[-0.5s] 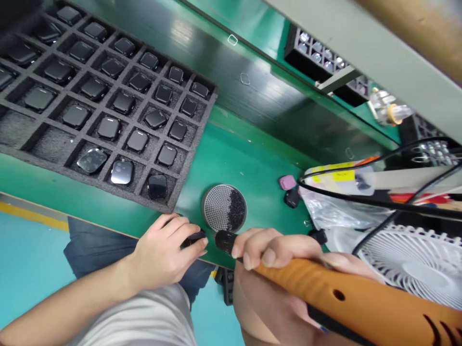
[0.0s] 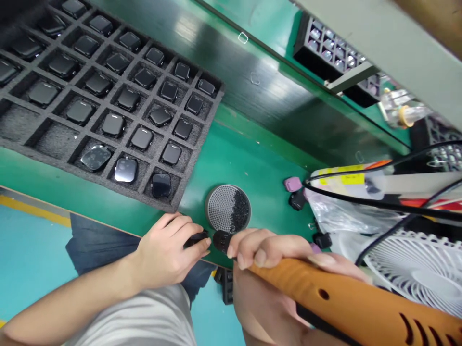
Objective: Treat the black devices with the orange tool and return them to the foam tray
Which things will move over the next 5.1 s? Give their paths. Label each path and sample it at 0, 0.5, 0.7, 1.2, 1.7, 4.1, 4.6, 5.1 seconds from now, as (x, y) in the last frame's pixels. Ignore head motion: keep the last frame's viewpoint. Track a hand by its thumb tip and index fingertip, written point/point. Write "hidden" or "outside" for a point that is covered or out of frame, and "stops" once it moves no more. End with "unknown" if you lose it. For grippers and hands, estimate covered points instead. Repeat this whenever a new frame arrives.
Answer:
orange electric screwdriver: (339, 300) (323, 304) (325, 307) (376, 293) (381, 295) hidden hidden (376, 284)
black smartwatch body: (195, 238) (196, 238) (195, 238) (194, 237) (195, 238) (52, 136) stops
left hand: (204, 248)/(207, 242) (205, 248)/(208, 242) (205, 247)/(207, 242) (196, 251)/(207, 241) (202, 253)/(207, 243) (19, 106)/(28, 99) outside unknown
right hand: outside/(318, 261) outside/(302, 268) outside/(301, 266) (379, 339)/(333, 249) outside/(346, 257) unknown

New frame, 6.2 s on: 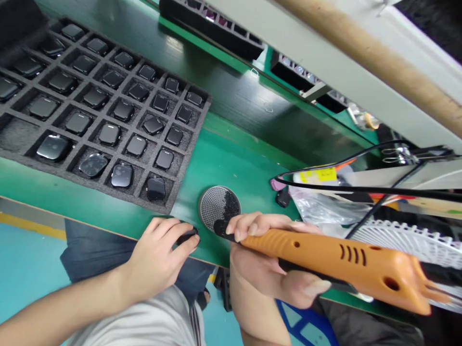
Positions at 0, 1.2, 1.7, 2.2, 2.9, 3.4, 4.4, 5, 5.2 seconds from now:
orange electric screwdriver: (325, 258) (295, 276) (354, 270) (323, 247) (322, 250) (324, 278) (300, 274) (329, 252) (323, 247)
left hand: (187, 246)/(198, 238) (191, 246)/(200, 240) (194, 247)/(201, 235) (194, 250)/(198, 236) (195, 247)/(201, 237) (201, 250)/(202, 237) (201, 247)/(201, 238) (193, 248)/(199, 239) (194, 248)/(198, 239)
right hand: (339, 296)/(303, 231) (301, 322)/(266, 239) (360, 303)/(312, 233) (327, 273)/(295, 219) (337, 286)/(302, 225) outside/(292, 243) (314, 324)/(267, 239) (332, 272)/(299, 219) (327, 270)/(295, 218)

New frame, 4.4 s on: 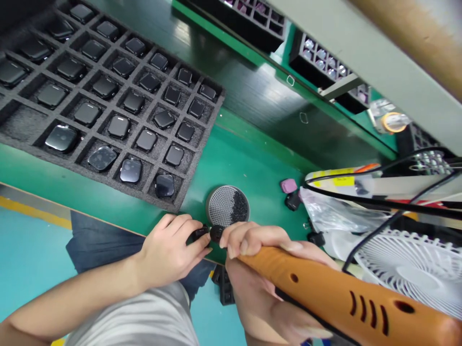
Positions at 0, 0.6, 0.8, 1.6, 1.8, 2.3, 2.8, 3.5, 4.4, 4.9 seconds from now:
orange electric screwdriver: (328, 291) (358, 267) (351, 262) (372, 302) (355, 297) (334, 297) (333, 296) (356, 264) (348, 295) (328, 289)
right hand: outside/(290, 249) (360, 289)/(323, 228) (355, 287)/(318, 226) outside/(342, 261) outside/(319, 257) outside/(303, 258) outside/(295, 254) (367, 295)/(325, 230) outside/(309, 254) outside/(298, 253)

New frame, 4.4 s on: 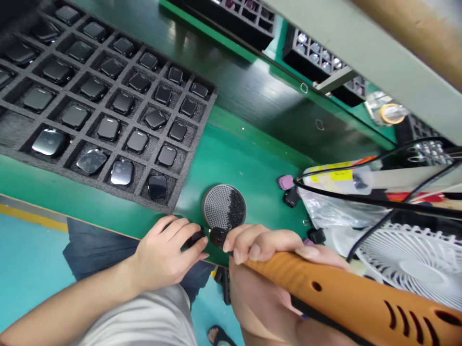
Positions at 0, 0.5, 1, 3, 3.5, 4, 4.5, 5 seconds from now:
orange electric screwdriver: (343, 296) (322, 290) (332, 300) hidden (377, 261) (352, 253) (342, 250) (395, 320)
black smartwatch body: (193, 238) (191, 236) (192, 240) outside stops
black smartwatch body: (3, 77) (3, 77) (3, 77) (3, 77) (3, 75) (137, 201) (189, 231) (189, 231)
left hand: (203, 250)/(204, 240) (204, 250)/(205, 240) (203, 249)/(204, 240) (14, 93)/(12, 87) (36, 61)/outside (137, 232)/(167, 219) (192, 240)/(203, 231) (191, 238)/(203, 232)
right hand: outside/(302, 253) outside/(290, 252) outside/(280, 247) unknown

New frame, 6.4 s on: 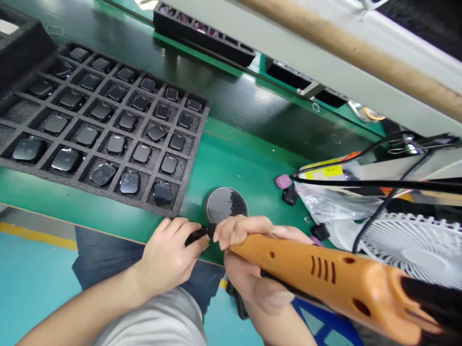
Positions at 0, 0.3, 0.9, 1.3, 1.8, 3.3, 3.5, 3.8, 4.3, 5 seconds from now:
orange electric screwdriver: (310, 266) (351, 245) (339, 242) (341, 244) (369, 266) (324, 265) (320, 265) (309, 276) (334, 276) (343, 244)
left hand: (199, 244)/(209, 239) (201, 251)/(210, 237) (200, 252)/(208, 242) (203, 251)/(208, 242) (207, 253)/(211, 243) (209, 254)/(210, 242) (209, 253)/(210, 242) (209, 253)/(209, 242) (209, 252)/(209, 241) (200, 251)/(206, 246)
right hand: (302, 314)/(280, 233) (340, 265)/(325, 219) (329, 257)/(311, 216) (331, 260)/(311, 216) (371, 287)/(340, 230) (384, 324)/(298, 238) (386, 330)/(296, 238) (327, 325)/(286, 245) (348, 322)/(293, 238) (333, 259)/(312, 219)

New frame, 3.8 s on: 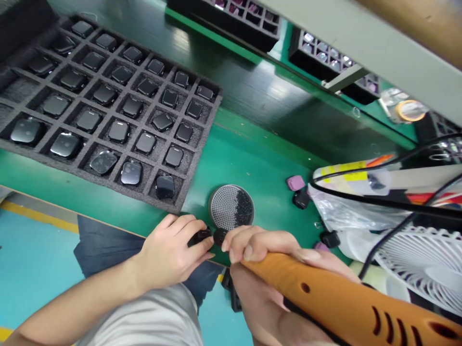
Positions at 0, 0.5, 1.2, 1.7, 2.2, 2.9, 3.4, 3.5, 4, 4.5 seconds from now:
orange electric screwdriver: (334, 298) (368, 303) (376, 262) (375, 262) (381, 307) (341, 300) (357, 298) (404, 305) (385, 277) (394, 317)
left hand: (210, 250)/(211, 239) (210, 250)/(210, 238) (200, 248)/(207, 243) (204, 247)/(208, 242) (203, 248)/(213, 243) (205, 246)/(212, 243) (206, 246)/(212, 242) (205, 247)/(212, 241) (205, 254)/(209, 240) (210, 252)/(212, 242)
right hand: outside/(306, 257) outside/(314, 250) (361, 278)/(336, 229) (366, 283)/(338, 227) unknown

